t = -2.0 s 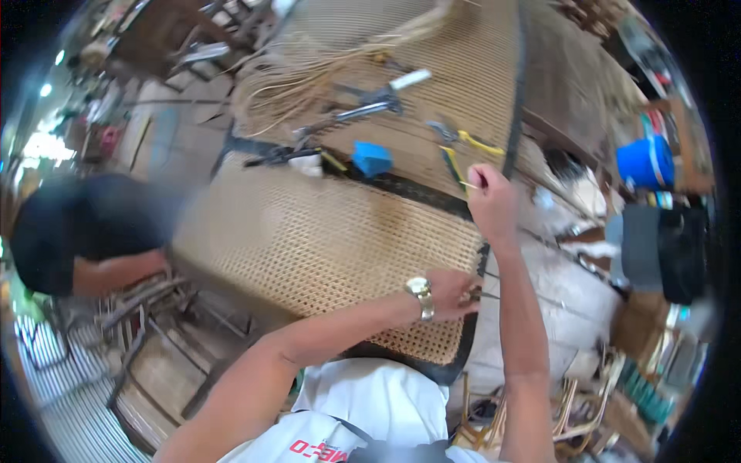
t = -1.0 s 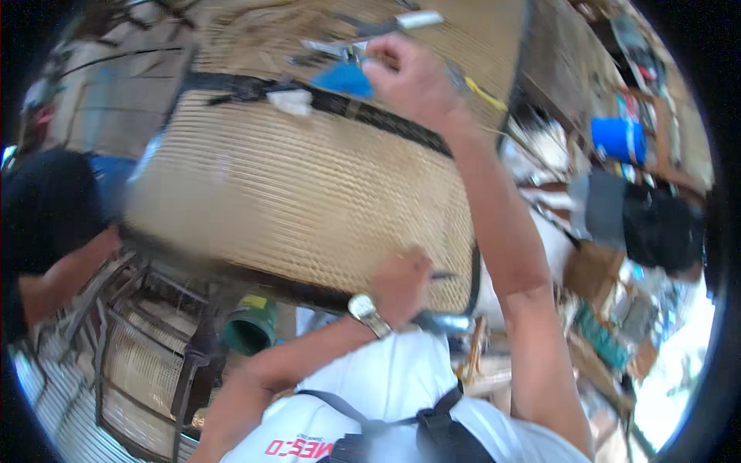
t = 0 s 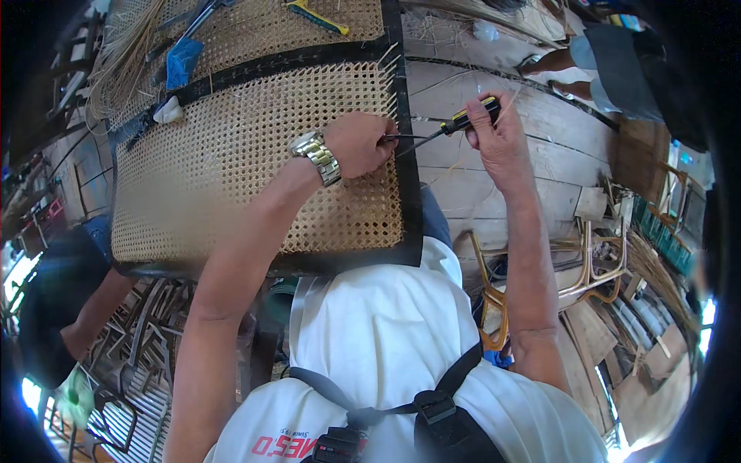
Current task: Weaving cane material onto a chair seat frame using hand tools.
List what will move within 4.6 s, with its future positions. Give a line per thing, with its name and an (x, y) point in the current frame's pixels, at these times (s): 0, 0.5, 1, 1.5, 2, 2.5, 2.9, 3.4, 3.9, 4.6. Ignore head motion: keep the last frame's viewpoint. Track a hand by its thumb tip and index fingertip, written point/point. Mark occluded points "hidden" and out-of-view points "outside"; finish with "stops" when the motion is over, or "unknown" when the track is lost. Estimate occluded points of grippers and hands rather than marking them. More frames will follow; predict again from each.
black and yellow screwdriver: (452, 126) (448, 124) (439, 122) (400, 112) (408, 107) (492, 120) (481, 122) (463, 117) (460, 114) (429, 163)
small metal knife: (396, 137) (401, 138) (404, 137) (375, 132) (385, 131) (381, 129) (380, 126) (370, 108) (382, 126) (384, 156)
short cane strand: (507, 106) hidden hidden hidden (413, 115) (545, 131) (533, 125) (509, 111) (508, 113) (471, 183)
left hand: (390, 145)/(387, 141) (387, 145)/(390, 137) (394, 144)/(394, 139) (370, 135)/(375, 132) (385, 141)/(391, 135) (386, 138)/(378, 139) (381, 137)/(366, 136) (379, 135)/(372, 138) (380, 138)/(376, 128) (369, 151)/(383, 141)
right hand: (470, 101)/(474, 103) (469, 99)/(474, 104) (452, 96)/(470, 92) (387, 117)/(403, 94) (394, 108)/(407, 87) (518, 98)/(505, 104) (501, 99)/(493, 106) (476, 93)/(475, 98) (471, 94)/(466, 101) (442, 177)/(438, 170)

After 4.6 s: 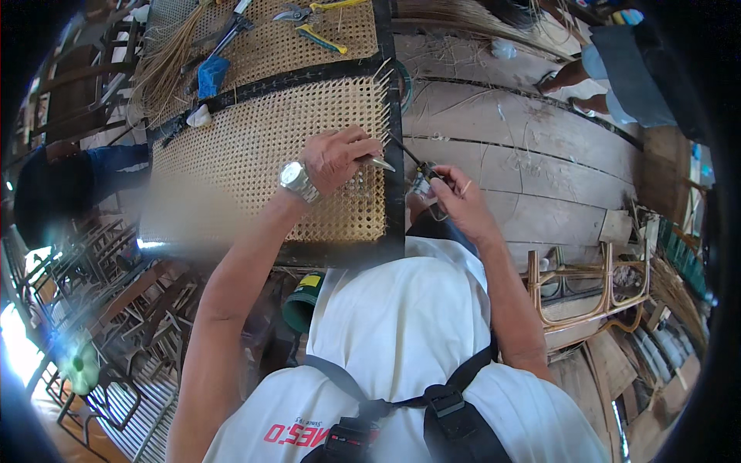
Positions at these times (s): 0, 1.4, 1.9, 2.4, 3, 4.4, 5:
black and yellow screwdriver: (424, 169) (452, 174) (500, 98) (471, 129) (282, 97) (258, 59) (258, 59)
small metal knife: (377, 161) (384, 146) (304, 162) (239, 181) (183, 229) (282, 228) (242, 249)
short cane strand: (464, 188) hidden (539, 121) hidden hidden (326, 203) (260, 254)
left hand: (364, 156)/(377, 147) (377, 151)/(375, 147) (383, 143)/(384, 142) (236, 189)/(231, 179) (177, 241)/(172, 221) (282, 237)/(289, 224) (247, 248)/(252, 243)
right hand: (435, 181)/(432, 175) (472, 191)/(463, 178) (511, 103)/(506, 96) (492, 136)/(488, 127) (294, 106)/(298, 85) (322, 195)/(333, 168) (267, 265)/(267, 258)

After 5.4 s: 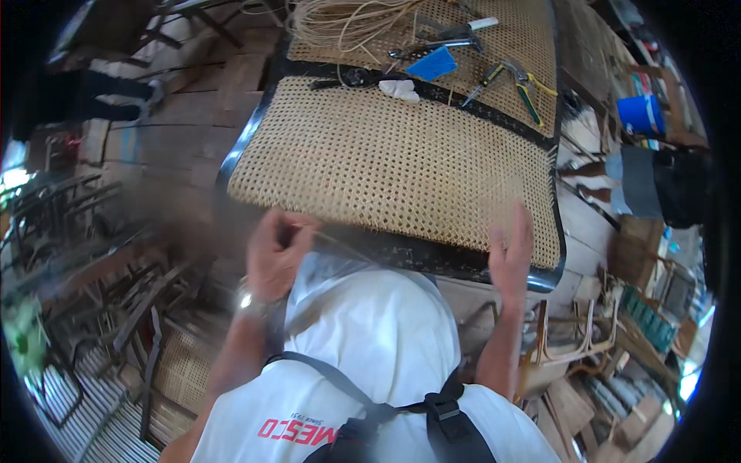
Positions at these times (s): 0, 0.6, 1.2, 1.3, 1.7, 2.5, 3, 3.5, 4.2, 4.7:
small metal knife: (286, 235) (233, 209) (237, 211) (237, 212) (227, 195) (512, 309) (457, 169) (424, 101) (463, 135) (529, 186)
short cane strand: (338, 245) (268, 217) (261, 220) (263, 223) (292, 225) (509, 324) hidden hidden (566, 240) (536, 199)
left hand: (309, 228)/(308, 225) (251, 203)/(247, 200) (253, 206)/(250, 202) (254, 207)/(251, 202) (254, 191)/(253, 188) (509, 319)/(517, 309) (455, 169)/(454, 162) (405, 99)/(397, 97) (476, 138)/(453, 138) (531, 183)/(516, 178)
right hand: (495, 227)/(518, 204) (429, 150)/(463, 144) (442, 185)/(465, 169) (412, 188)/(434, 164) (405, 186)/(425, 160) (515, 321)/(510, 308) (521, 378)/(521, 377) (527, 350)/(528, 347) (568, 249)/(565, 249) (549, 205)/(546, 207)

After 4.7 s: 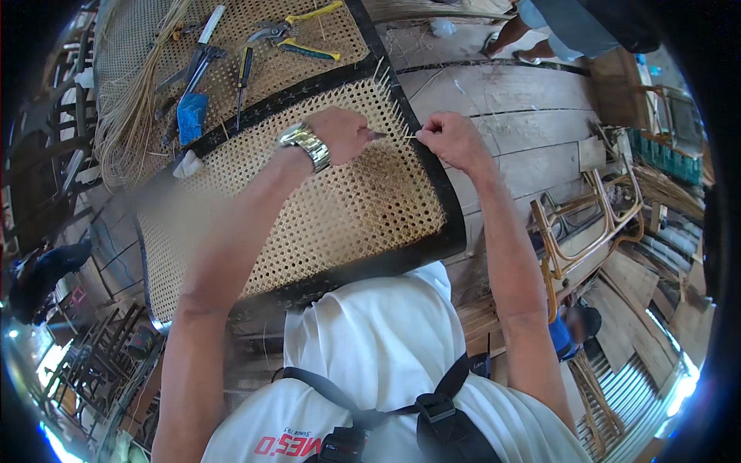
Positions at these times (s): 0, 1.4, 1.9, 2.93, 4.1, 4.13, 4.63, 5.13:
short cane strand: (405, 137) (400, 134) (385, 101) (395, 135) hidden hidden (394, 131) (383, 133)
left hand: (371, 133)/(356, 137) (385, 136)/(371, 130) (356, 103)/(322, 100) (372, 132)/(358, 128) (335, 81)/(302, 84) (341, 77)/(309, 83) (357, 132)/(346, 130) (367, 137)/(351, 134)
right hand: (425, 133)/(428, 135) (404, 136)/(409, 137) (392, 108)/(386, 110) (401, 131)/(410, 134) (382, 108)/(377, 109) (381, 104)/(373, 106) (403, 125)/(407, 128) (391, 132)/(395, 132)

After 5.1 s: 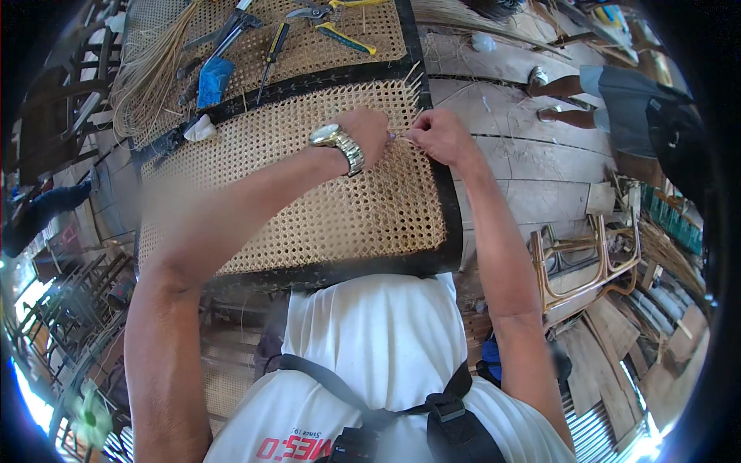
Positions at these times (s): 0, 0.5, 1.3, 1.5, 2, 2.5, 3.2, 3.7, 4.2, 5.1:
small metal knife: (390, 137) (394, 136) (273, 90) (254, 157) (183, 274) (177, 238) (175, 235) (172, 229) (344, 150) (658, 230)
blue sponge: (214, 81) (214, 81) (214, 81) (214, 81) (203, 75) (463, 134) (300, 100) (435, 140) (546, 244) (500, 189)
short cane strand: (402, 137) (400, 135) (407, 70) hidden hidden hidden hidden hidden hidden hidden
long cane strand: hidden hidden hidden hidden hidden hidden (448, 158) (448, 158) (448, 158) (566, 187)
left hand: (385, 138)/(369, 132) (383, 138)/(376, 132) (278, 88)/(262, 97) (258, 159)/(248, 170) (184, 260)/(187, 261) (177, 224)/(178, 231) (176, 220)/(179, 226) (173, 214)/(176, 225) (352, 151)/(335, 158) (636, 248)/(630, 235)
right hand: (409, 138)/(414, 138) (405, 136)/(409, 136) (385, 95)/(390, 86) (331, 57)/(332, 35) (210, 82)/(209, 66) (460, 152)/(467, 143) (320, 109)/(331, 98) (426, 138)/(455, 139) (542, 243)/(549, 244) (492, 192)/(498, 178)

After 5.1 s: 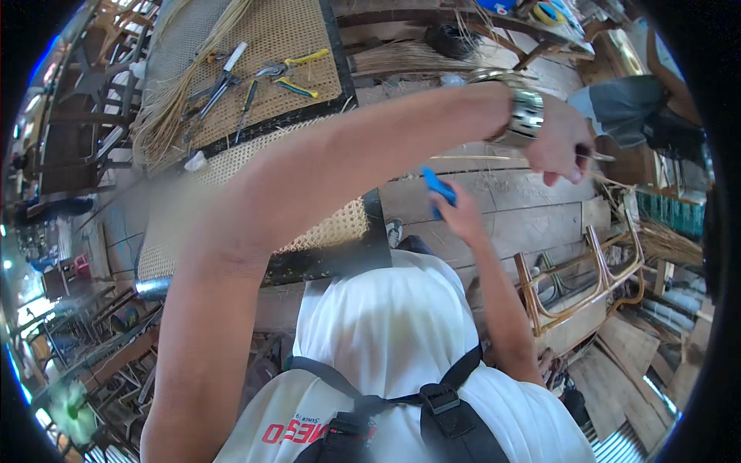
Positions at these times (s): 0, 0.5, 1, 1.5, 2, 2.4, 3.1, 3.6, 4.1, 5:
small metal knife: (594, 154) (560, 136) (442, 195) (329, 254) (233, 213) (237, 175) (247, 123) (321, 158) hidden hidden
blue sponge: (438, 190) (444, 194) (673, 298) (256, 177) (211, 144) stops
short cane strand: hidden hidden hidden hidden hidden (316, 145) (332, 109) (343, 154) (346, 157) hidden
long cane strand: (480, 157) (376, 163) (407, 174) hidden hidden hidden (383, 174) (383, 174) hidden hidden
left hand: (573, 184)/(566, 178) (555, 164)/(542, 163) (456, 210)/(450, 203) (333, 258)/(318, 263) (237, 211)/(238, 211) (303, 127)/(304, 136) (249, 122)/(248, 137) (313, 156)/(309, 158) (320, 151)/(317, 153) (329, 158)/(309, 159)
right hand: (435, 198)/(444, 187) (458, 172)/(458, 160) (665, 284)/(671, 277) (255, 167)/(280, 165) (279, 131)/(297, 118) (326, 148)/(329, 146) (340, 104)/(338, 109) (359, 151)/(366, 155) (360, 150)/(363, 155) (341, 157)/(347, 155)

